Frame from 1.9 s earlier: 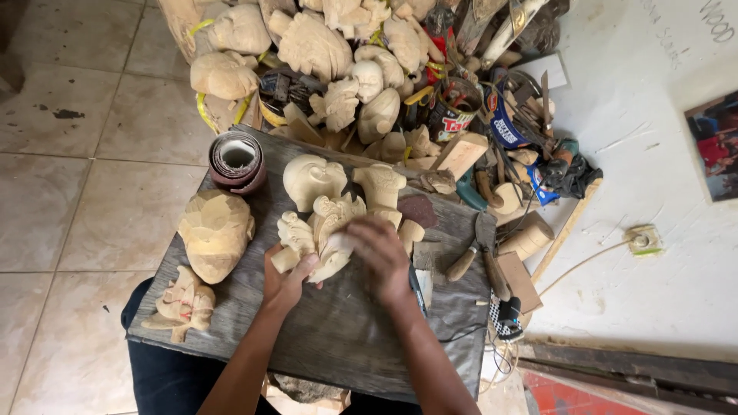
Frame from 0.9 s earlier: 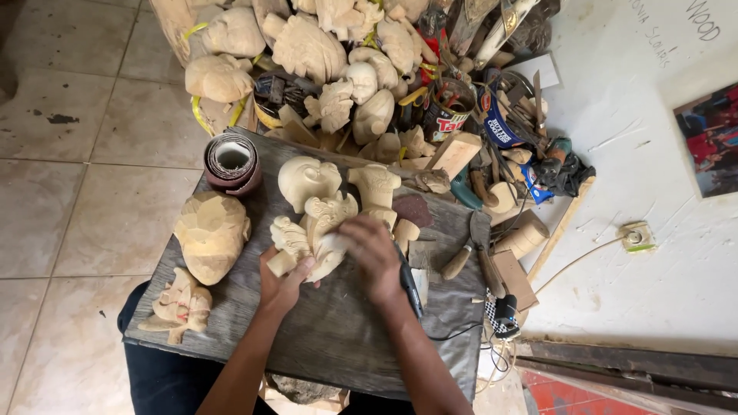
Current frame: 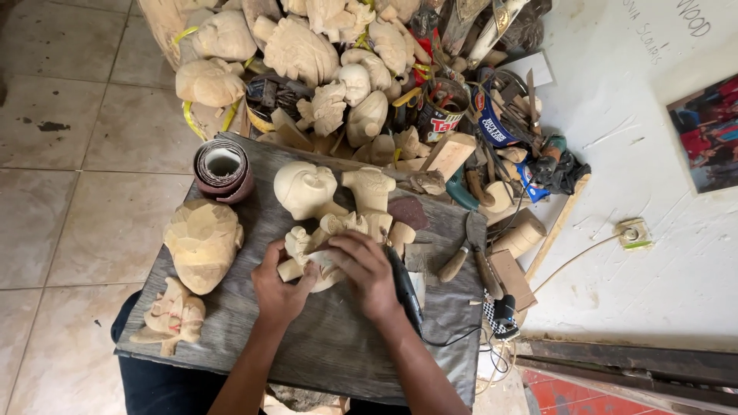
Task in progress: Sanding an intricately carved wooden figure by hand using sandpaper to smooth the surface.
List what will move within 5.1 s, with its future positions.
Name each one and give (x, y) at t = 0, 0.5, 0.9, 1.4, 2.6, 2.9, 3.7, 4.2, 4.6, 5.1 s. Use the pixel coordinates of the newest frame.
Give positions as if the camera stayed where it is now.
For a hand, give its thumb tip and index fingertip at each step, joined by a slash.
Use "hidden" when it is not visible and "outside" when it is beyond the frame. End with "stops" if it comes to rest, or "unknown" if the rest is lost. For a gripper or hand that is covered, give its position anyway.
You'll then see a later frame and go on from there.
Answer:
small folded piece of sandpaper: (319, 256) (349, 227) (334, 240) (338, 245) (330, 252) (340, 242) (315, 262) (341, 232) (329, 248) (341, 230)
left hand: (317, 261)/(297, 245) (317, 262)/(299, 245) (316, 263)/(299, 247) (307, 263)/(291, 247) (299, 262)/(283, 245) stops
right hand: (336, 252)/(323, 252) (367, 228)/(352, 227) (353, 240)/(335, 238) (352, 244)/(339, 241) (351, 254)/(337, 255) (359, 242)/(346, 240) (340, 255)/(325, 256) (363, 234)/(346, 228) (356, 248)/(333, 246) (360, 232)/(343, 228)

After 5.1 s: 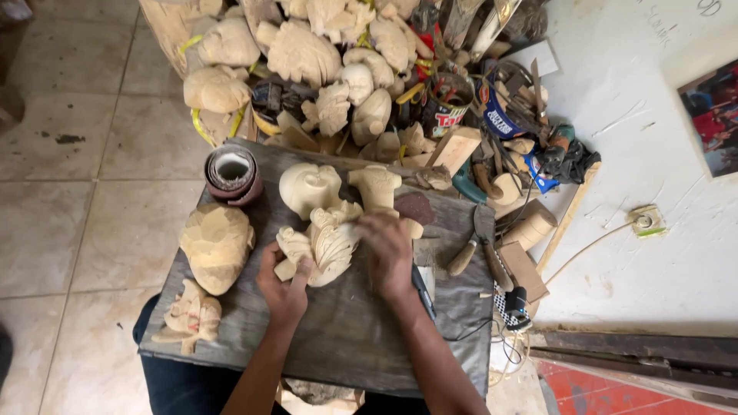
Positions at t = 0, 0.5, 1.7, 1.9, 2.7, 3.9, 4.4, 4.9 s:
small folded piece of sandpaper: (348, 229) (329, 254) (344, 228) (334, 243) (333, 225) (344, 234) (330, 257) (335, 246)
left hand: (308, 257)/(292, 243) (307, 257)/(290, 243) (323, 259)/(305, 243) (320, 258)/(305, 242) (322, 260)/(306, 243) (321, 258)/(304, 240) (321, 257)/(304, 239) (315, 255)/(300, 240)
right hand: (367, 231)/(351, 227) (347, 257)/(338, 253) (360, 229)/(351, 227) (347, 245)/(337, 242) (347, 230)/(337, 228) (363, 233)/(350, 234) (349, 252)/(336, 252) (356, 245)/(342, 245)

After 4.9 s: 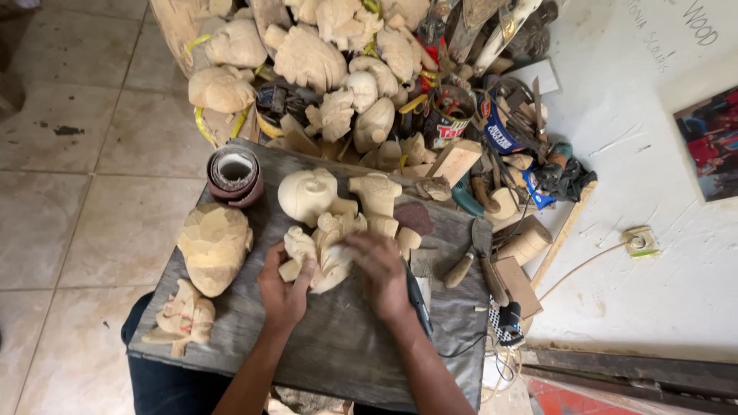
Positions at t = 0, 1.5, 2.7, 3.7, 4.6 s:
left hand: (313, 259)/(298, 243) (308, 258)/(292, 245) (311, 250)/(303, 222) (313, 229)/(328, 203) (310, 234)/(304, 193)

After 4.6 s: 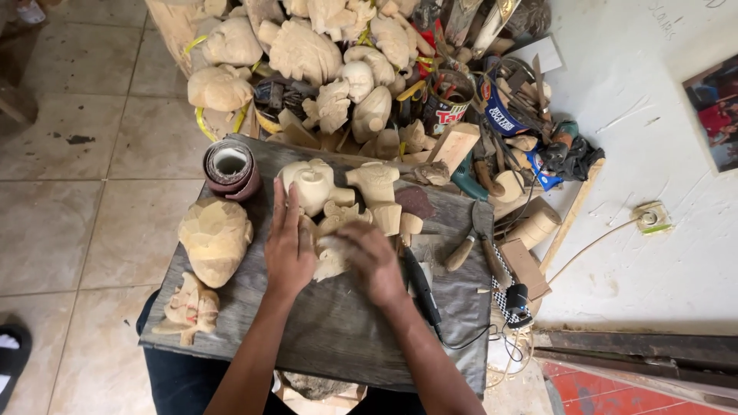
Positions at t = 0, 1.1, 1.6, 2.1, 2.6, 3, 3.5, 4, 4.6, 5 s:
small folded piece of sandpaper: (327, 242) (348, 222) (332, 239) (327, 241) (342, 224) (325, 243) (346, 221) (336, 233) (330, 236) (345, 216)
left hand: (304, 223)/(296, 184) (303, 223)/(293, 186) (295, 225)/(285, 193) (278, 228)/(288, 217) (282, 231)/(290, 220) (287, 230)/(289, 219) (301, 237)/(292, 224) stops
right hand: (346, 243)/(331, 240) (371, 225)/(355, 219) (354, 240)/(336, 237) (346, 243)/(333, 243) (355, 231)/(348, 225) (345, 245)/(327, 241) (360, 227)/(350, 222) (356, 238)/(339, 236) (354, 237)/(341, 238) (368, 221)/(352, 217)

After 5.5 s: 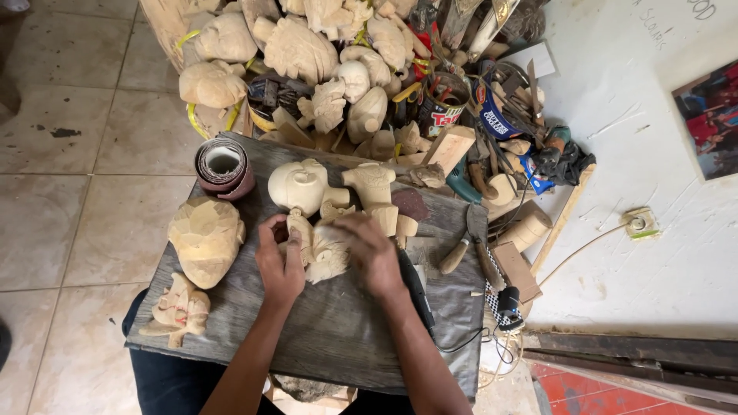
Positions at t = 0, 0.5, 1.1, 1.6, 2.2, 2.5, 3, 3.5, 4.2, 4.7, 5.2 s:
small folded piece of sandpaper: (325, 232) (329, 218) (331, 224) (343, 221) (346, 221) (343, 223) (323, 245) (340, 228) (327, 246) (355, 219) (339, 238)
left hand: (293, 236)/(286, 222) (293, 236)/(286, 222) (293, 236)/(288, 221) (293, 235)/(287, 220) (288, 234)/(285, 220) (289, 233)/(283, 220) (286, 234)/(281, 221) (279, 235)/(274, 220) (267, 237)/(263, 224) (267, 239)/(263, 228) (269, 238)/(270, 226)
right hand: (354, 238)/(327, 231) (353, 226)/(335, 224) (353, 231)/(337, 227) (366, 228)/(350, 225) (369, 228)/(353, 224) (367, 230)/(351, 227) (347, 246)/(325, 245) (359, 233)/(343, 230) (349, 246)/(331, 246) (380, 221)/(361, 217) (360, 239)/(342, 237)

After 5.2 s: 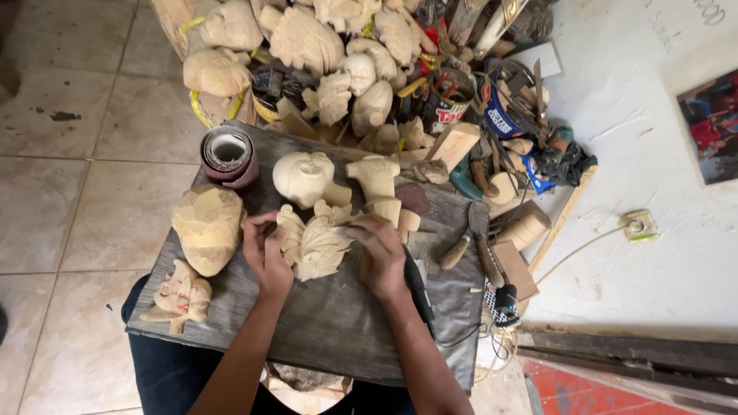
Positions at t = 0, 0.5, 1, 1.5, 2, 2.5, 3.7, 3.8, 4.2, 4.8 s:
small folded piece of sandpaper: (343, 231) (341, 219) (318, 249) (339, 226) (330, 233) (323, 243) (344, 222) (339, 234) (320, 248) (329, 238)
left hand: (272, 229)/(273, 217) (292, 235)/(289, 221) (281, 225)/(291, 214) (280, 225)/(294, 216) (279, 229)/(292, 219) (276, 227)/(290, 216) (278, 226)/(287, 211) (277, 225)/(287, 210) (272, 223)/(287, 209) (274, 221)/(293, 203)
right hand: (363, 232)/(346, 230) (358, 221)/(346, 219) (330, 251)/(321, 250) (350, 225)/(342, 232) (350, 233)/(336, 235) (346, 240)/(331, 245) (368, 224)/(351, 224) (351, 234)/(335, 238) (337, 244)/(321, 250) (343, 235)/(329, 242)

